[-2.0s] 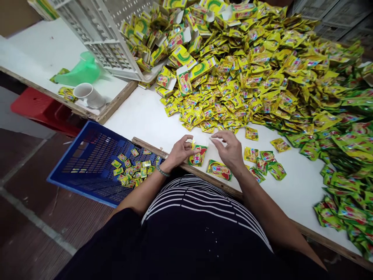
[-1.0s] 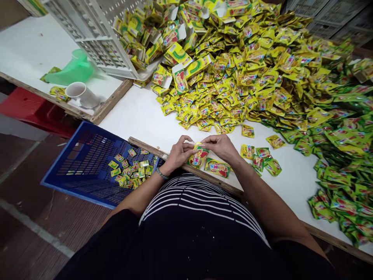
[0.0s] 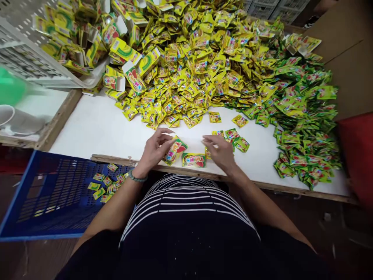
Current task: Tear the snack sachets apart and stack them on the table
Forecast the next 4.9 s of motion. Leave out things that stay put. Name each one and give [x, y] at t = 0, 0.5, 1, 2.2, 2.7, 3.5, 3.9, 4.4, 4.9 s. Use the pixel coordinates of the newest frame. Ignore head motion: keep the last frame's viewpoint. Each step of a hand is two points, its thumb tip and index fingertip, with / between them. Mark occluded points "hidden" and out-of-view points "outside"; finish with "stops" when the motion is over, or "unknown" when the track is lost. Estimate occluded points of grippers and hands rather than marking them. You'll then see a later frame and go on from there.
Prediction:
yellow-green snack box: [174, 151] [194, 162] [193, 165] stops
yellow-green snack box: [135, 79] [135, 79] [135, 79] [135, 79] [125, 84] [178, 134] [180, 138] [180, 141] [176, 144]
yellow and green sachet bunch: hidden [230, 142] [231, 137] [184, 139] [190, 137] [196, 119] [193, 121] hidden hidden
left hand: [176, 142]/[174, 135] [201, 151]/[204, 149] [215, 138]/[215, 140] [188, 143]/[181, 138] [143, 83]/[116, 75] [183, 132]/[180, 128] [187, 135]/[184, 130] [186, 136]/[182, 130] [182, 133]/[177, 129]
right hand: [203, 143]/[200, 139] [227, 143]/[229, 145] [232, 134]/[235, 138] [182, 140]/[184, 138] [189, 137]/[190, 136] [190, 118]/[192, 117] [186, 119]/[192, 121] [185, 129]/[184, 132] [181, 136]/[181, 138]

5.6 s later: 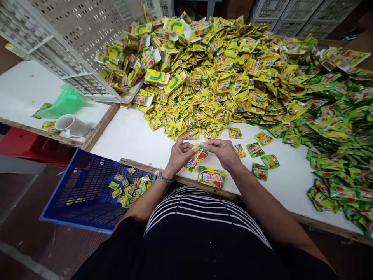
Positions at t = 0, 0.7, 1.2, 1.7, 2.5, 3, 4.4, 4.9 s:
yellow-green snack box: [196, 156] [202, 164] [213, 177] [213, 179] stops
yellow-green snack box: hidden hidden hidden hidden hidden hidden [179, 154] [193, 154]
yellow snack sachet: [239, 151] [239, 151] [235, 149] [239, 149] [202, 149] [214, 151] [197, 144] [204, 141]
green snack sachet: [255, 149] [255, 149] [255, 149] [245, 142] [198, 143] [209, 146] [197, 141] [205, 140]
left hand: [200, 150]/[192, 141] [211, 155]/[203, 145] [226, 174]/[227, 161] [215, 148]/[212, 148] [203, 146]/[197, 145] [139, 103]/[144, 93] [183, 153]/[179, 148] [198, 154]/[196, 150]
right hand: [201, 145]/[200, 145] [215, 144]/[209, 145] [231, 150]/[236, 149] [233, 146]/[235, 145] [198, 148]/[200, 140] [211, 150]/[213, 148] [198, 141]/[199, 138] [200, 144]/[200, 139]

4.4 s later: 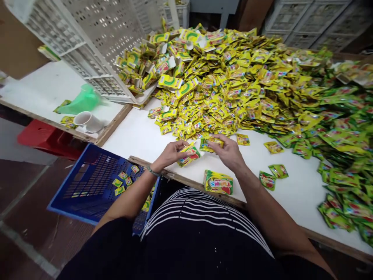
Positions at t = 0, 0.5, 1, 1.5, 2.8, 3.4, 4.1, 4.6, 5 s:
yellow-green snack box: [188, 155] [202, 156] [199, 158] [197, 155] [195, 154] [197, 157] stops
left hand: [192, 154]/[189, 149] [208, 156]/[205, 152] [206, 154]/[202, 149] [202, 151]/[197, 145] [198, 149]/[192, 140] [202, 154]/[196, 143] [202, 154]/[203, 145] stops
right hand: [208, 143]/[209, 141] [210, 147]/[209, 142] [207, 146]/[204, 153] [203, 147]/[203, 149] [199, 148]/[199, 140] [202, 148]/[200, 146] [208, 157]/[205, 154] [208, 156]/[202, 152] [208, 157]/[206, 151]

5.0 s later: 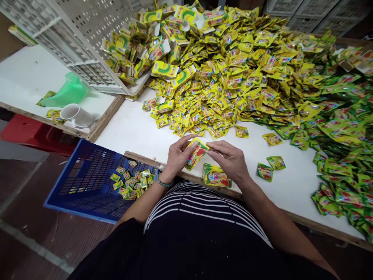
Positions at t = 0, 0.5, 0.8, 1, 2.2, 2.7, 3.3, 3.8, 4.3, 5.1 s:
yellow-green snack box: [196, 153] [196, 156] [196, 157] [197, 157] [197, 163] stops
yellow-green snack box: [165, 106] [165, 106] [165, 106] [165, 106] [165, 106] [165, 106] [165, 106] [161, 107] [183, 113] [203, 145]
green snack sachet: [265, 172] [265, 172] [265, 172] [265, 172] [236, 157] [220, 146] [210, 143] [219, 143] [220, 135] [228, 136]
yellow snack sachet: hidden hidden hidden hidden hidden [193, 139] [202, 144] [210, 144] [208, 136] [218, 138]
left hand: [199, 146]/[199, 136] [199, 146]/[198, 139] [200, 145]/[200, 142] [201, 146]/[201, 140] [186, 138]/[177, 135] [190, 139]/[184, 142] [209, 149]/[196, 144] [162, 117]/[160, 102] [184, 116]/[173, 106] [207, 144]/[203, 137]
right hand: [206, 151]/[203, 145] [200, 149]/[199, 143] [201, 148]/[198, 144] [202, 147]/[200, 143] [229, 153]/[236, 145] [216, 144]/[217, 141] [206, 143]/[208, 143] [216, 142]/[218, 145] [214, 137]/[216, 136] [219, 137]/[222, 138]

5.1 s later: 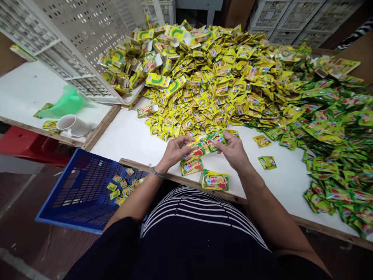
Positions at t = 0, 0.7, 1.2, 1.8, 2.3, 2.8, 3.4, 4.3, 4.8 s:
yellow-green snack box: [195, 150] [197, 153] [197, 156] [193, 156] [191, 158] [194, 160] [193, 159] [191, 166] [191, 166]
green snack sachet: [216, 141] [207, 143] hidden hidden hidden hidden hidden hidden hidden
yellow snack sachet: [234, 135] [234, 135] [234, 135] [234, 135] [234, 135] [234, 135] [234, 135] [227, 147] [222, 145]
left hand: [199, 149]/[196, 142] [201, 153]/[197, 145] [201, 153]/[198, 147] [193, 145]/[193, 142] [192, 148]/[187, 142] [195, 151]/[192, 145] [193, 147]/[192, 142] [159, 129]/[160, 119] [156, 124]/[146, 117]
right hand: [211, 141]/[214, 143] [209, 140]/[210, 144] [201, 145]/[202, 152] [201, 150]/[199, 142] [197, 151]/[197, 146] [198, 149]/[197, 147] [198, 156]/[196, 146] [227, 147]/[230, 141] [218, 148]/[223, 145]

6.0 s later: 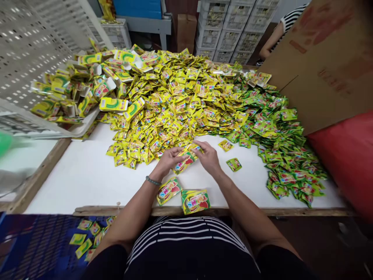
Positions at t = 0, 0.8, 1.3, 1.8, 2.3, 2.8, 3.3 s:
yellow-green snack box: [185, 161] [178, 153] [180, 158] [180, 163] [176, 168] [179, 168] [176, 165]
green snack sachet: hidden hidden [211, 152] [213, 154] [192, 155] [188, 152] hidden
left hand: [190, 158]/[186, 152] [181, 151]/[177, 147] [184, 154]/[180, 149] [186, 158]/[181, 153] [185, 162]/[184, 157] [187, 163]/[185, 157] [182, 157]/[180, 152]
right hand: [191, 148]/[190, 142] [214, 132]/[210, 134] [213, 153]/[216, 148] [210, 154]/[213, 153] [190, 157]/[190, 152] [189, 157]/[184, 146] [180, 152]/[179, 139]

